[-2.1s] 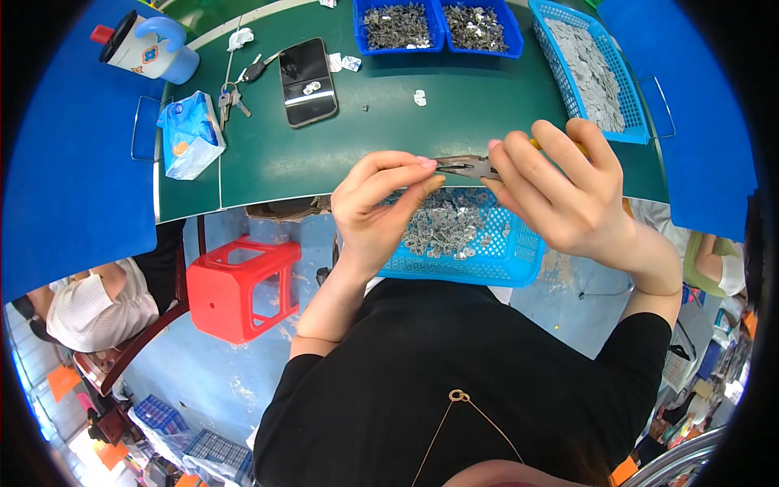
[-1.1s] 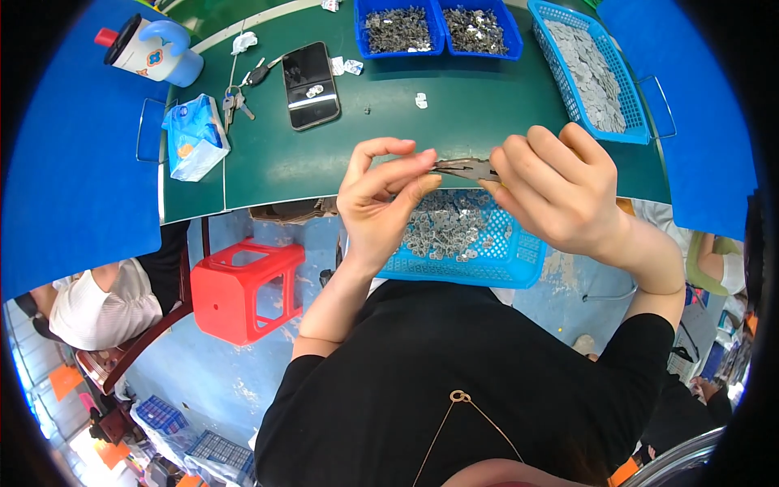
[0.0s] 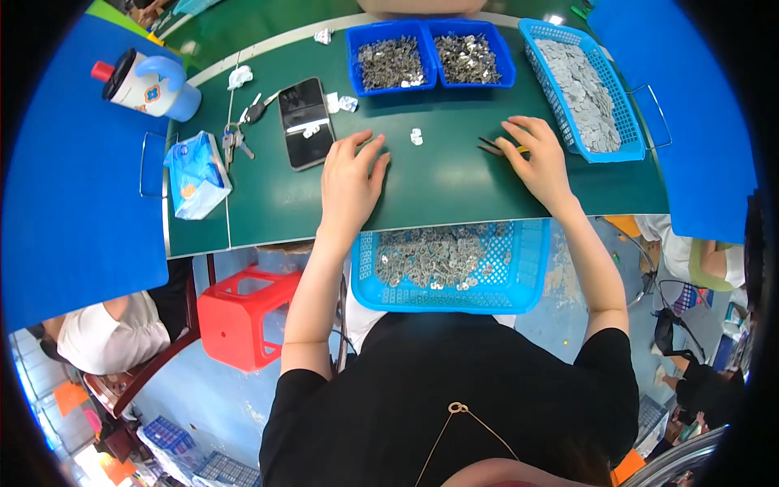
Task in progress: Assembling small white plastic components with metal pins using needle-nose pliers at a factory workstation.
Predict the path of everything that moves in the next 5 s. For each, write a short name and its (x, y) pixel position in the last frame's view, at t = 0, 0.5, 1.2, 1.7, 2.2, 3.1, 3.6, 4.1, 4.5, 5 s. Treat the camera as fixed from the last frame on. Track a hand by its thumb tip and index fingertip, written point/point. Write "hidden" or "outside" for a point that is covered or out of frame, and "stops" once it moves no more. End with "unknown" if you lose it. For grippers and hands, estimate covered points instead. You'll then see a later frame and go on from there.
left hand: (381, 154)/(380, 135) (413, 72)/(413, 60) (407, 64)/(408, 56) (406, 49)/(401, 40) (377, 135)/(381, 127) (405, 68)/(406, 56) (400, 58)/(398, 42) (384, 190)/(388, 175) (404, 68)/(402, 57) (402, 63)/(398, 56)
right hand: (505, 141)/(507, 124) (452, 65)/(452, 58) (448, 57)/(446, 50) (459, 32)/(450, 35) (421, 150)/(418, 145) (450, 55)/(450, 50) (460, 37)/(452, 35) (424, 178)/(415, 166) (453, 65)/(449, 57) (455, 41)/(457, 36)

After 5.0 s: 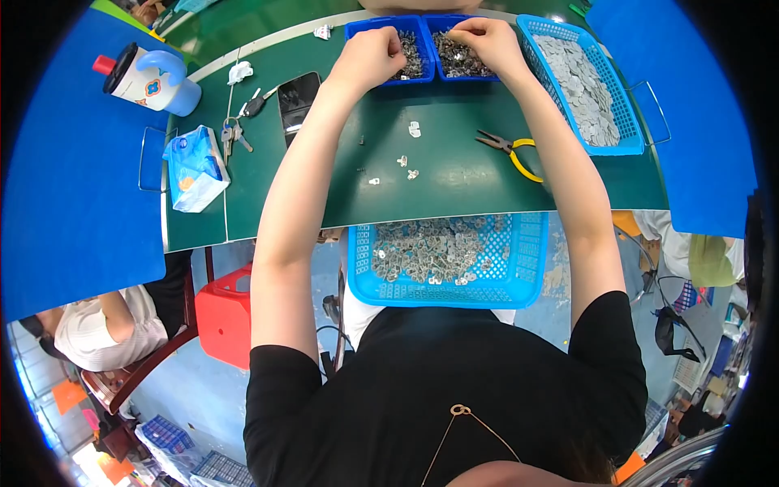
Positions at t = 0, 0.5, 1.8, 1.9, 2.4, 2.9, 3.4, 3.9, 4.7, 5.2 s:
left hand: (400, 57)/(396, 51) (401, 175)/(402, 165) (404, 70)/(407, 58) (405, 67)/(408, 55) (406, 56)/(401, 51) (405, 68)/(407, 57) (402, 58)/(409, 49) (389, 103)/(393, 90) (385, 171)/(364, 130) (403, 150)/(404, 120)
right hand: (453, 36)/(455, 32) (430, 173)/(424, 164) (451, 44)/(446, 31) (452, 42)/(446, 28) (463, 38)/(462, 25) (419, 147)/(410, 140) (438, 155)/(434, 148) (448, 142)/(442, 132) (400, 174)/(388, 146) (436, 134)/(429, 117)

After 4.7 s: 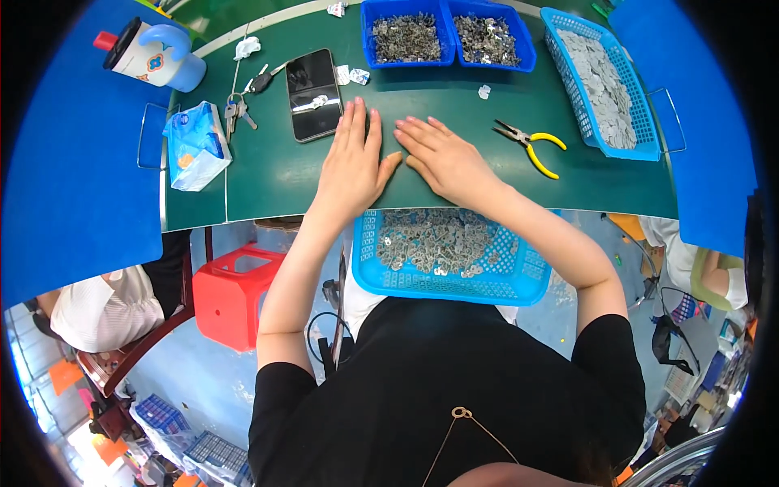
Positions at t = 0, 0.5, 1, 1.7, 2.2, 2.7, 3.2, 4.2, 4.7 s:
left hand: (397, 155)/(378, 111) (417, 134)/(420, 103) (420, 56)/(414, 46) (416, 24)/(398, 28) (407, 137)/(404, 131) (429, 53)/(426, 43) (420, 30)/(408, 29) (416, 35)/(418, 28) (398, 31)/(401, 23)
right hand: (413, 159)/(401, 130) (453, 120)/(447, 102) (470, 46)/(471, 41) (483, 23)/(481, 21) (450, 103)/(447, 95) (470, 42)/(473, 35) (479, 21)/(479, 20) (493, 97)/(487, 92) (476, 143)/(476, 137)

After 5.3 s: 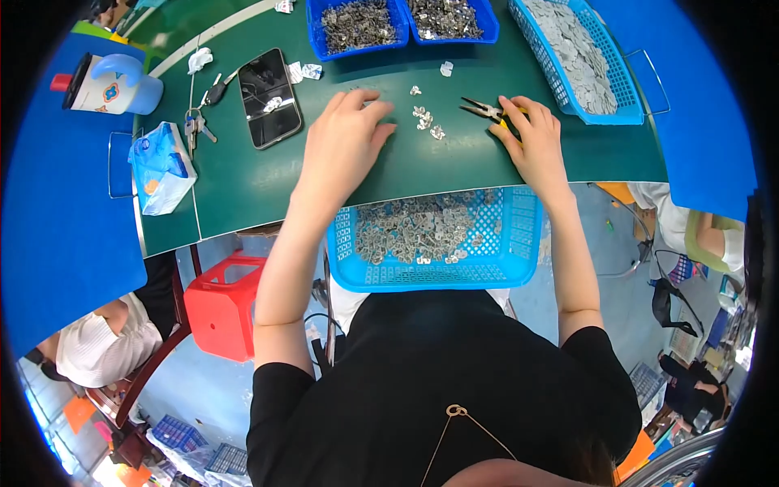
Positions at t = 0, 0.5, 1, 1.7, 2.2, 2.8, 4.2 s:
yellow-handled needle-nose pliers: (502, 117) (519, 131) (527, 132) (470, 186) (471, 187) (468, 192) (469, 173)
small metal clip: hidden hidden (442, 148) (430, 148) (435, 152) (437, 159) (432, 131)
left hand: (391, 130)/(389, 115) (447, 147)/(433, 141) (442, 157)/(438, 150) (429, 162)/(425, 148) (423, 150)/(425, 145) (428, 153)/(434, 153) (433, 145)/(425, 136)
right hand: (500, 129)/(504, 100) (514, 137)/(522, 124) (514, 146)/(522, 128) (463, 199)/(464, 178) (466, 199)/(463, 182) (468, 199)/(458, 195) (466, 188)/(463, 165)

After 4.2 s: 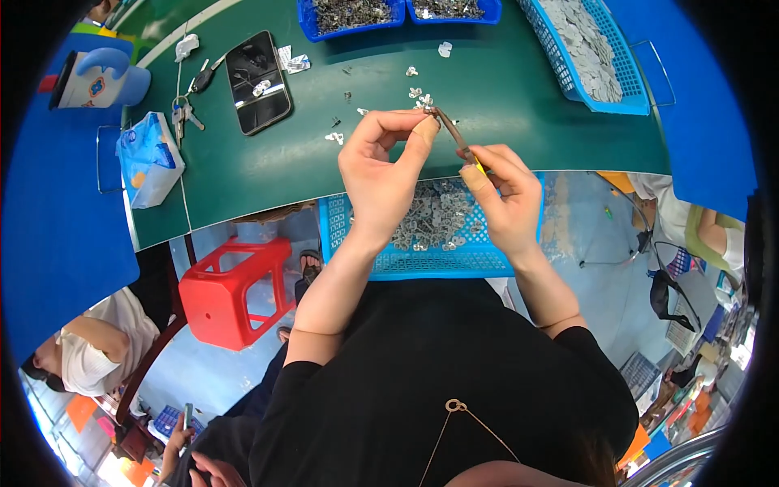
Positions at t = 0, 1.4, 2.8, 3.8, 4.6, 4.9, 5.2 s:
yellow-handled needle-nose pliers: (470, 157) (465, 157) (465, 161) (455, 176) (499, 125) (512, 98) (513, 93)
small metal clip: (431, 112) (432, 114) (437, 126) (427, 129) (373, 122) stops
left hand: (432, 127)/(423, 118) (433, 127)/(427, 120) (423, 115)/(426, 117) (414, 121)/(423, 122) (365, 124)/(384, 131) (360, 125)/(381, 126) (364, 130)/(369, 124)
right hand: (466, 173)/(463, 149) (464, 171)/(458, 151) (469, 171)/(461, 154) (471, 169)/(446, 181) (494, 132)/(499, 122) (505, 108)/(518, 92) (514, 98)/(524, 79)

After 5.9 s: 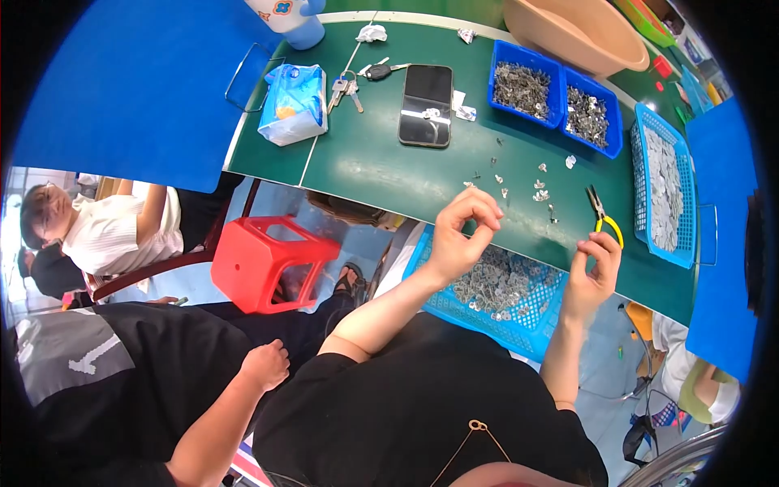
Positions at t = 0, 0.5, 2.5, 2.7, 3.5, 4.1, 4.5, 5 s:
tan adhesive bandage: hidden hidden hidden hidden (550, 273) (543, 292) (548, 282) (548, 246)
left hand: (492, 224)/(492, 226) (500, 235)/(494, 236) (522, 269)/(529, 261) (522, 267)/(529, 262) (532, 286)/(553, 259) (529, 292)/(529, 277) (530, 270)/(526, 266) (529, 251)/(522, 257)
right hand: (584, 244)/(584, 245) (576, 252)/(577, 251) (526, 273)/(518, 287) (528, 270)/(520, 283) (564, 267)/(564, 258) (569, 297)/(559, 303) (615, 276)/(585, 246) (535, 267)/(533, 257)

